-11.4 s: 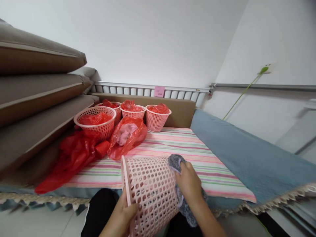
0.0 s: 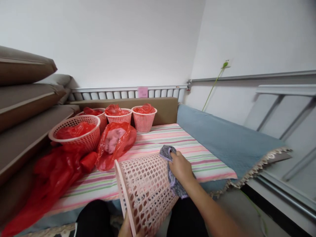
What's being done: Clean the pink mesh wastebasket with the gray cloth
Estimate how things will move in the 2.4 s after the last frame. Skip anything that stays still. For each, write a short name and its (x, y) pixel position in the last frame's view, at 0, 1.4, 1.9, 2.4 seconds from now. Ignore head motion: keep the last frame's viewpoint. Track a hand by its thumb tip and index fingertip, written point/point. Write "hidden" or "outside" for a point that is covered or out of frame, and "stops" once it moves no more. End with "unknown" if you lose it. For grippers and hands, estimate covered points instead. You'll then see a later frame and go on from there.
gray cloth: (173, 169) (179, 180) (135, 184) (184, 185)
right hand: (172, 160)/(171, 157) (177, 169)/(175, 164) (139, 188)/(133, 181) (186, 181)/(182, 175)

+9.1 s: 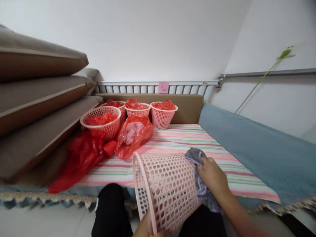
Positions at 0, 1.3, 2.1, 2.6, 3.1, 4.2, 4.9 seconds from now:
pink mesh wastebasket: hidden hidden (167, 191) (169, 189) (171, 187) (168, 186) (174, 183)
gray cloth: (201, 175) (202, 181) (182, 178) (148, 180) (201, 179) (195, 170) (146, 177)
right hand: (197, 165)/(194, 161) (204, 171)/(201, 166) (185, 172)/(179, 165) (147, 184)/(145, 178) (202, 169)/(200, 163) (195, 159)/(192, 156) (149, 179)/(146, 176)

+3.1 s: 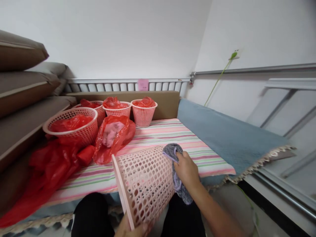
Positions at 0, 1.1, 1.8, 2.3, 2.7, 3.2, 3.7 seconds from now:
pink mesh wastebasket: (147, 183) (145, 183) (151, 178) (147, 182) (143, 186) (146, 185) (149, 186)
gray cloth: (177, 169) (172, 161) (121, 179) (172, 163) (153, 169) (142, 174) (177, 166)
left hand: (144, 209)/(142, 183) (139, 214)/(136, 185) (135, 209)/(129, 184) unknown
right hand: (177, 159)/(176, 154) (171, 151)/(169, 149) (124, 181)/(122, 177) (171, 154)/(170, 151) (151, 160)/(151, 157) (146, 164)/(142, 160) (176, 157)/(174, 154)

